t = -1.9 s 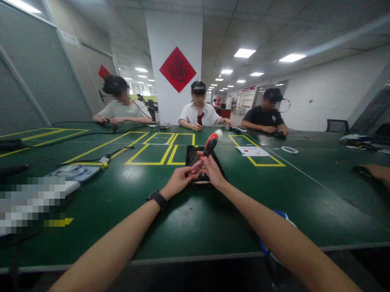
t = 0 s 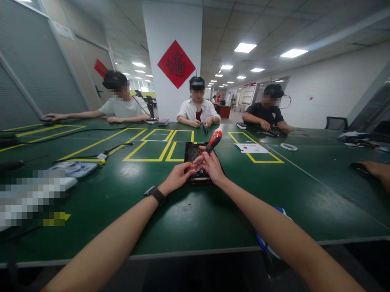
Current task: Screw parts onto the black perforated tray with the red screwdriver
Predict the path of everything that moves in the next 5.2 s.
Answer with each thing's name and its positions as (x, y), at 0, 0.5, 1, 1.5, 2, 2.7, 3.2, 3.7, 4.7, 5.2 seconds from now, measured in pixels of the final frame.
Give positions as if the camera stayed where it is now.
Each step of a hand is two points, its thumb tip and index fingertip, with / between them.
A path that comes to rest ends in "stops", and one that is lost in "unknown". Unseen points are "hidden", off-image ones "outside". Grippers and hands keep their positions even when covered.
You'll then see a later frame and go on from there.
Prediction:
red and black screwdriver: (208, 148) (208, 148) (207, 148) (207, 148) (206, 148) (209, 149) (218, 153) (209, 160) stops
left hand: (196, 171)/(196, 171) (196, 170)/(198, 172) (197, 173)/(193, 172) (197, 172)/(196, 171) (197, 172)/(198, 172) (196, 169)/(197, 171) (186, 157)/(184, 156) (186, 163)/(187, 158) stops
right hand: (207, 153)/(202, 148) (206, 154)/(202, 148) (204, 154)/(202, 150) (204, 154)/(202, 151) (205, 154)/(200, 152) (207, 152)/(202, 151) (212, 154)/(211, 150) (204, 166)/(201, 158) stops

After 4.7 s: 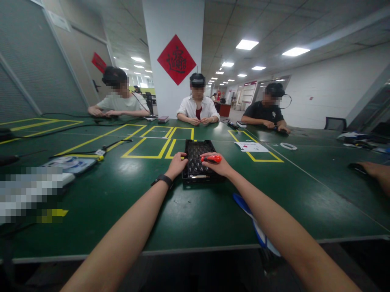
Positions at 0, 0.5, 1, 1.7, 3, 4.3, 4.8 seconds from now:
red and black screwdriver: (210, 157) (211, 157) (231, 148) (223, 147) stops
left hand: (186, 160)/(187, 155) (186, 160)/(187, 156) (184, 160)/(186, 157) (187, 156)/(191, 157) (192, 164)/(201, 168) (196, 165)/(201, 169) (195, 164)/(201, 168)
right hand: (205, 164)/(202, 157) (205, 161)/(203, 156) (221, 144)/(221, 146) (220, 147)/(214, 154) (219, 147)/(214, 154) (221, 148)/(218, 148) (218, 148)/(215, 149)

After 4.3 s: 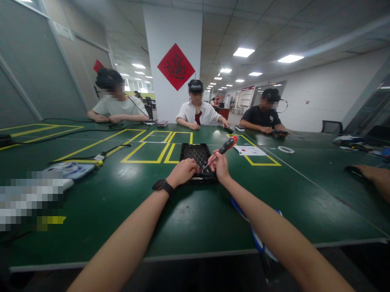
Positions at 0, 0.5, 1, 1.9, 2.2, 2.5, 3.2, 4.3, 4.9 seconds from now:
left hand: (194, 170)/(199, 174) (193, 170)/(199, 173) (193, 170)/(198, 174) (191, 169)/(198, 174) (195, 171)/(199, 170) (197, 170)/(199, 169) (198, 169)/(198, 169) (197, 165)/(199, 168) (195, 160)/(198, 172)

